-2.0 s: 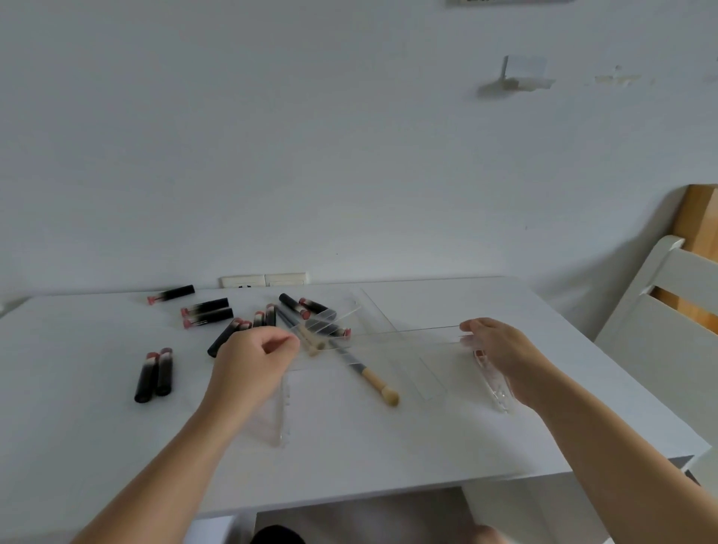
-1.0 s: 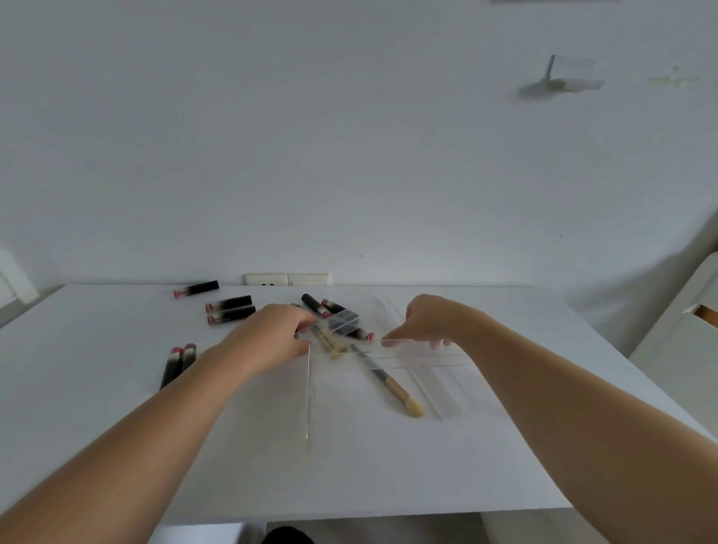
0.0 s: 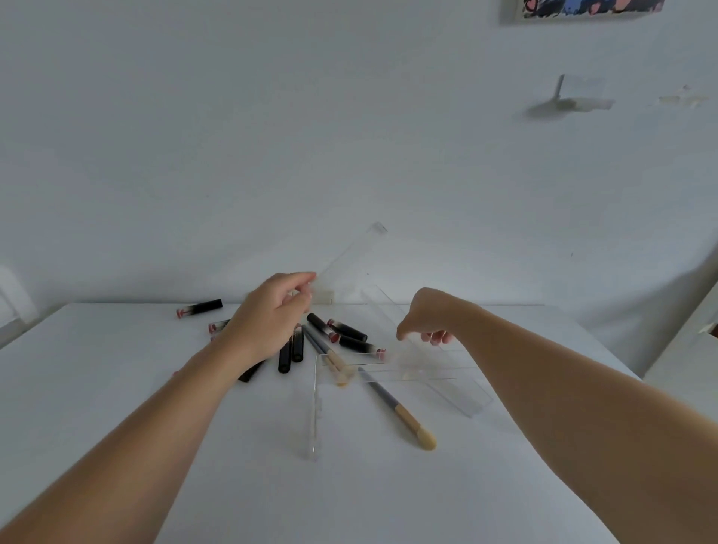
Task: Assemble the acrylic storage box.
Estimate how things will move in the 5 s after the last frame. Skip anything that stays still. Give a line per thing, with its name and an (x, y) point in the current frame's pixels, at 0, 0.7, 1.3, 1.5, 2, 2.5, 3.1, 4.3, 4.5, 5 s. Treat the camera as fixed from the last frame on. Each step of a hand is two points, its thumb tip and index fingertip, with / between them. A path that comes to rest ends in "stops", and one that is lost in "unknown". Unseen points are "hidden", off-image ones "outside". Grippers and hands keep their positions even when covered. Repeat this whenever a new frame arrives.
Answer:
clear acrylic shelf: (342, 260) (298, 229) (381, 305) (408, 352) (411, 379) (413, 385) (425, 388) (424, 390) (422, 394) (420, 396)
clear acrylic shelf: (426, 353) (413, 340) stops
left hand: (305, 288)/(317, 271) (316, 253)/(323, 249) (350, 326)/(342, 295) (293, 333)/(293, 313) (328, 357)/(333, 339) (344, 365)/(340, 348) (330, 385)/(329, 339) (323, 390)/(317, 338) (317, 389)/(311, 336) (315, 383)/(315, 339)
right hand: (401, 339)/(419, 332) (392, 319)/(400, 316) (444, 339)/(437, 320) (475, 373)/(465, 346) (463, 394)/(450, 363) (466, 400)/(455, 374) (525, 362)/(526, 339) (528, 370)/(514, 383) (525, 385)/(515, 391) (523, 388)/(521, 394)

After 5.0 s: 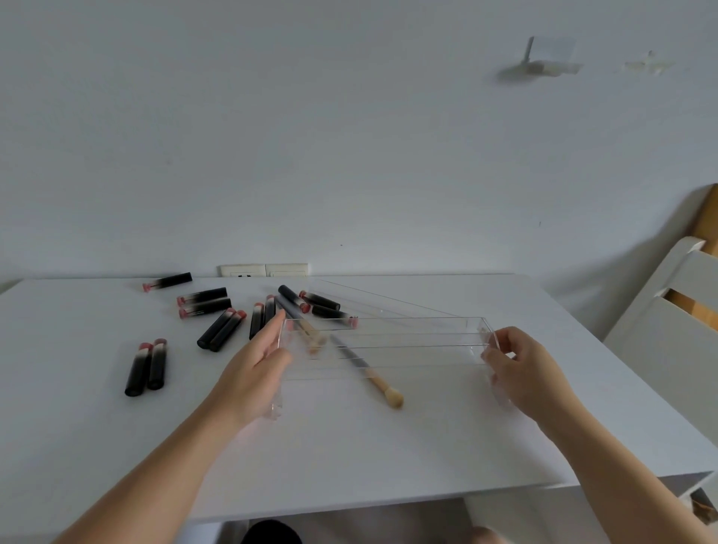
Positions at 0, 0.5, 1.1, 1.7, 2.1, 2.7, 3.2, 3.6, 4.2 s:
clear acrylic shelf: (381, 304) (381, 304) (381, 304) (381, 304) (373, 301) (366, 281) (367, 367) (372, 378) (385, 384)
left hand: (285, 350)/(285, 307) (287, 350)/(284, 301) (285, 352)/(296, 315) (283, 352)/(298, 317) (287, 340)/(289, 300) (269, 315)/(288, 303) (256, 308)/(287, 300) (273, 320)/(290, 304) (292, 334)/(292, 304)
right hand: (487, 347)/(484, 353) (488, 349)/(484, 354) (492, 351)/(477, 318) (479, 321)/(473, 302) (380, 312)/(388, 290) (399, 303)/(393, 276) (390, 381)/(381, 350) (383, 388)/(372, 349) (401, 396)/(384, 388)

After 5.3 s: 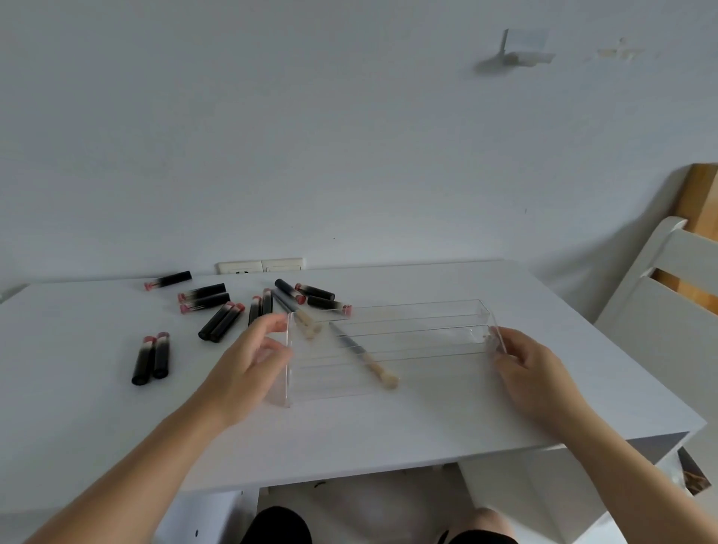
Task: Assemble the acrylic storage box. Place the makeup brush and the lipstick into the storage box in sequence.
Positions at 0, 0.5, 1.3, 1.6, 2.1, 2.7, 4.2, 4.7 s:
clear acrylic storage rack: (389, 348) (416, 353) (385, 335) (364, 319) (362, 318) (362, 320) (243, 320) (243, 320)
clear acrylic shelf: (389, 341) (415, 346) (385, 332) (367, 319) (364, 316) (366, 319) hidden hidden
clear acrylic shelf: (393, 372) (419, 379) (386, 362) (367, 345) (363, 344) (366, 348) hidden hidden
large makeup brush: (365, 357) (372, 363) (338, 314) (338, 314) (338, 314) (338, 314) hidden hidden
pair of black lipsticks: (151, 358) (151, 358) (151, 358) (151, 358) (151, 358) (151, 358) (194, 337) (194, 336)
left hand: (289, 349)/(295, 318) (314, 327)/(344, 329) (267, 294)/(276, 285) (273, 335)/(274, 294) (265, 347)/(270, 291) (270, 351)/(273, 297) (219, 322)/(198, 320) (218, 321)/(199, 329)
right hand: (494, 345)/(475, 339) (520, 346)/(505, 346) (489, 349)/(481, 331) (462, 334)/(453, 334) (457, 330)/(448, 311) (462, 329)/(452, 313) (253, 294)/(281, 292) (250, 301)/(261, 293)

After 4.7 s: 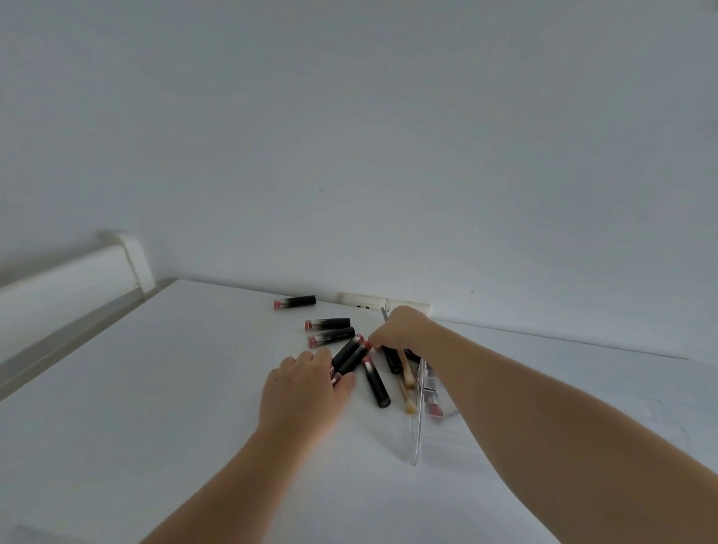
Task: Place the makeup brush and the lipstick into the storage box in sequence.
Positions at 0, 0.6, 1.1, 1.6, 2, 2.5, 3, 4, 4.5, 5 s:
bunch of slim makeup brushes: (404, 368) (396, 375) (390, 376) (386, 373) (387, 375) (383, 380) (383, 378) (379, 368) (388, 326) (566, 340)
pair of black lipsticks: (325, 379) (325, 380) (321, 377) (319, 373) (325, 365) hidden hidden hidden hidden (448, 367)
black lipstick with pink end: (344, 353) (344, 353) (344, 353) (332, 354) (334, 346) (329, 345) (330, 344) (328, 343) (326, 339) (500, 363)
black lipstick with pink end: (393, 359) (398, 361) (394, 363) (393, 366) (394, 368) (388, 370) (396, 351) (383, 355) (389, 327) (561, 326)
left hand: (348, 366)/(326, 369) (346, 365)/(324, 370) (332, 366)/(315, 354) (327, 366)/(315, 364) (335, 352)/(324, 367) (321, 351)/(314, 362) (319, 352)/(312, 363) (318, 352)/(312, 362) (317, 349)/(312, 362) (481, 373)/(474, 370)
right hand: (376, 346)/(388, 339) (383, 339)/(387, 335) (379, 344)/(378, 345) (359, 342)/(374, 350) (355, 342)/(372, 344) (361, 337)/(371, 332) (376, 331)/(380, 332) (366, 345)/(370, 348) (363, 304)/(371, 310) (553, 336)/(576, 330)

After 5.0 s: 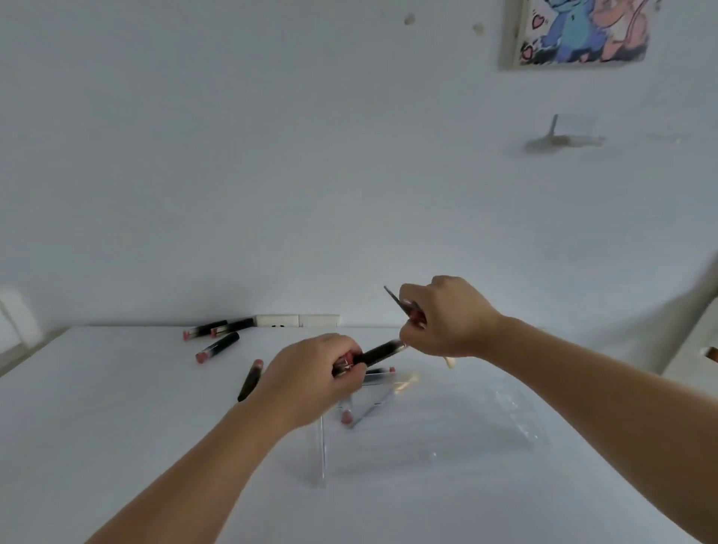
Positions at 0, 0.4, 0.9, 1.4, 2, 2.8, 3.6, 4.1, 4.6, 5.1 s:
bunch of slim makeup brushes: (421, 325) (414, 351) (406, 381) (402, 382) (404, 385) (409, 382) hidden hidden hidden hidden
pair of black lipsticks: (342, 366) (375, 376) (379, 376) (375, 379) (372, 379) (378, 374) (352, 376) stops
black lipstick with pink end: (379, 353) (401, 377) (400, 372) (396, 375) (403, 377) (406, 371) stops
black lipstick with pink end: (250, 380) (250, 380) (250, 380) (250, 380) (250, 380) (250, 380) (268, 375) (275, 380) (274, 371) (276, 372)
black lipstick with pink end: (245, 393) (245, 393) (245, 393) (245, 393) hidden hidden hidden (275, 382) (275, 373) (276, 374)
black lipstick with pink end: (331, 366) (331, 366) (331, 366) (331, 366) (331, 366) (331, 366) (331, 366) (325, 358) (352, 360) (351, 358)
black lipstick with pink end: hidden hidden hidden hidden hidden hidden hidden (378, 365) (381, 357) (385, 349)
left hand: (360, 365)/(359, 363) (391, 380)/(391, 373) (407, 392)/(392, 369) (398, 395)/(381, 373) (398, 396)/(370, 379) (404, 390)/(396, 344) (282, 376)/(268, 355) (284, 374)/(269, 372) (291, 368)/(268, 364) (289, 367)/(270, 364)
right hand: (414, 324)/(425, 316) (422, 375)/(430, 370) (399, 384)/(423, 370) (398, 384)/(419, 364) (410, 379)/(426, 367) (413, 387)/(414, 351) (335, 371)/(325, 355) (332, 364)/(341, 356) (354, 369)/(364, 350) (354, 367)/(360, 361)

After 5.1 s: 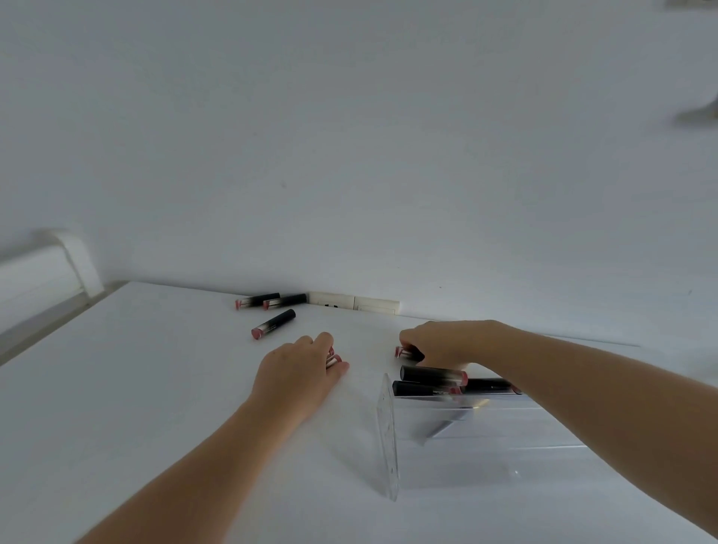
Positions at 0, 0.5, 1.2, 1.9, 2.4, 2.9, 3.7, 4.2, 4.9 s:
black lipstick with pink end: (331, 358) (327, 355) (477, 415) (472, 424) (463, 423) (458, 421) (419, 423) stops
black lipstick with pink end: (334, 362) (329, 360) (484, 419) (482, 429) (498, 421) (493, 418) (493, 426) stops
black lipstick with pink end: (412, 353) (420, 302) (597, 356) (546, 431) (549, 432) (556, 433) (568, 435) stops
black lipstick with pink end: (459, 351) (466, 342) (589, 426) hidden hidden (561, 462) (574, 471) stops
bunch of three black lipsticks: (273, 308) (273, 308) (273, 308) (273, 308) (273, 308) (273, 308) (286, 307) (295, 309) (333, 337)
left hand: (345, 355)/(325, 348) (341, 349)/(327, 338) (486, 425)/(474, 399) (490, 436)/(465, 411) (486, 440)/(477, 408) (472, 423)/(471, 395) (300, 319)/(285, 306) (306, 316)/(298, 303) (353, 342)/(321, 329)
right hand: (415, 363)/(423, 358) (427, 317)/(432, 312) (563, 354)/(569, 356) (508, 420)/(527, 398) (487, 428)/(521, 407) (502, 438)/(502, 414) (565, 397)/(558, 388) (475, 341)/(483, 363) (484, 385)/(470, 388)

